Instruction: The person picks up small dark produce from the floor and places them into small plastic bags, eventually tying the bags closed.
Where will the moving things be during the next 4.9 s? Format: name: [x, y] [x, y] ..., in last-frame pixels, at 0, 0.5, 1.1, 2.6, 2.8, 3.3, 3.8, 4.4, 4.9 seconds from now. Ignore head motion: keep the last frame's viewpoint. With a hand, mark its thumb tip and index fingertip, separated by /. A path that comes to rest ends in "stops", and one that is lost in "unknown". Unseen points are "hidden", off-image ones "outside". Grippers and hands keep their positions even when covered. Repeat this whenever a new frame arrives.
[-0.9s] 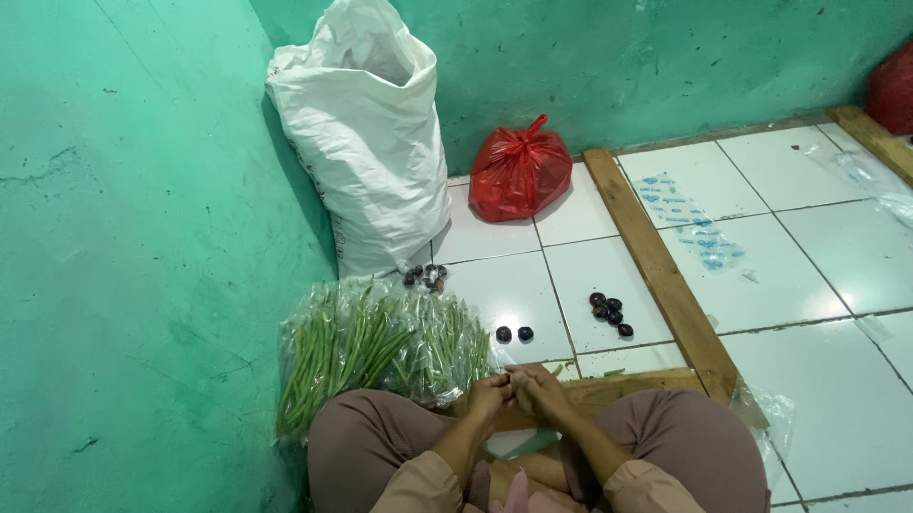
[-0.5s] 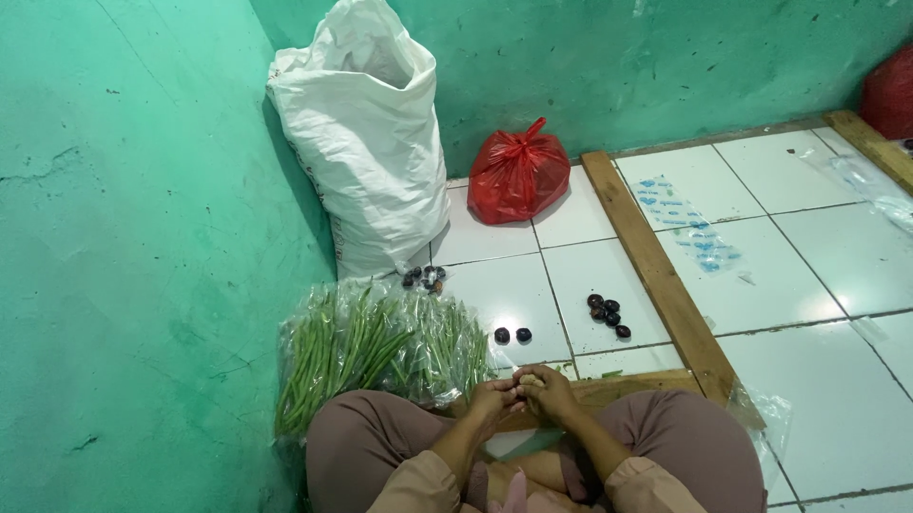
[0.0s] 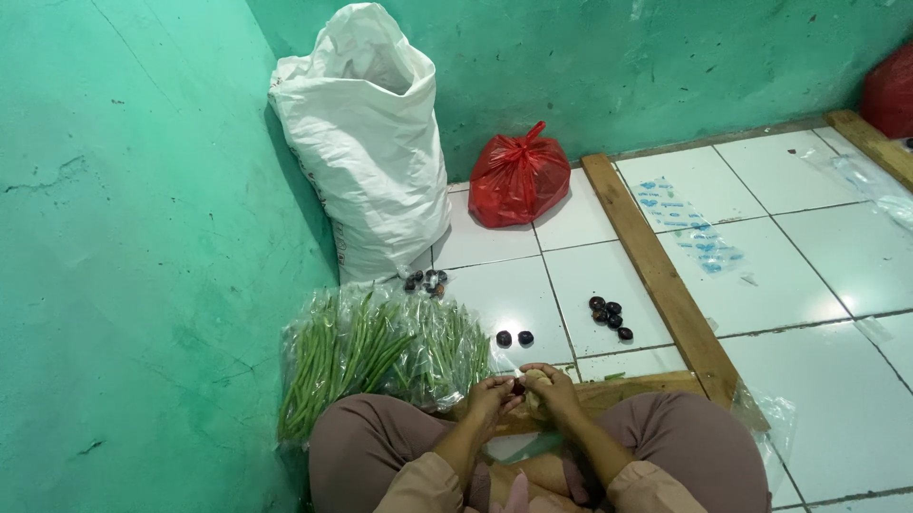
right hand: [521, 378]/[520, 371] [517, 388]/[505, 372] [529, 369]/[530, 365] [516, 385]/[515, 371] [521, 377]/[520, 371] [519, 394]/[514, 364] [517, 396]/[521, 383] [525, 367]/[529, 381] [516, 380]/[511, 364]

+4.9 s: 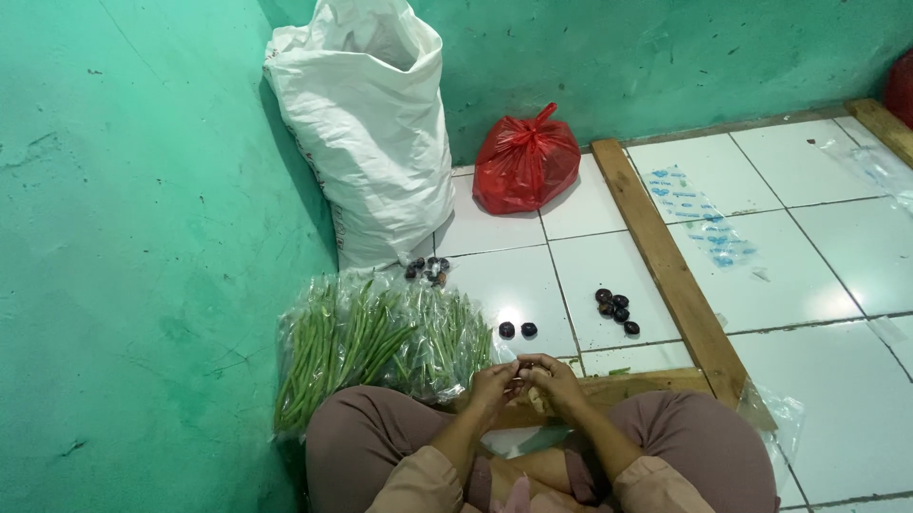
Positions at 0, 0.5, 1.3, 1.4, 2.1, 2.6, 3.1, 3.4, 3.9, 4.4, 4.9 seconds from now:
small dark round fruit: [516, 382] [520, 378] [516, 378] [517, 378] [514, 363] [518, 362] [508, 355] [514, 359] [504, 353] [513, 339] [518, 331]
crumpled beige cloth: [536, 389] [536, 387] [528, 375] [530, 372] [527, 378] [536, 379] [524, 367] [529, 359] [542, 356] [544, 354] [545, 347]
left hand: [518, 362]/[521, 364] [516, 363]/[519, 367] [517, 372]/[514, 363] [518, 372]/[515, 364] [513, 362]/[512, 358] [514, 358]/[515, 354] [511, 348]/[508, 343] [516, 347]/[519, 353] [518, 360]/[510, 348] [521, 343]/[517, 332] [519, 341]/[521, 332]
right hand: [519, 374]/[514, 358] [523, 370]/[525, 368] [523, 381]/[513, 360] [517, 382]/[514, 363] [513, 368]/[516, 354] [526, 353]/[528, 358] [508, 354]/[513, 339] [512, 349]/[516, 345] [547, 333]/[543, 328] [554, 341]/[551, 327] [556, 333]/[550, 322]

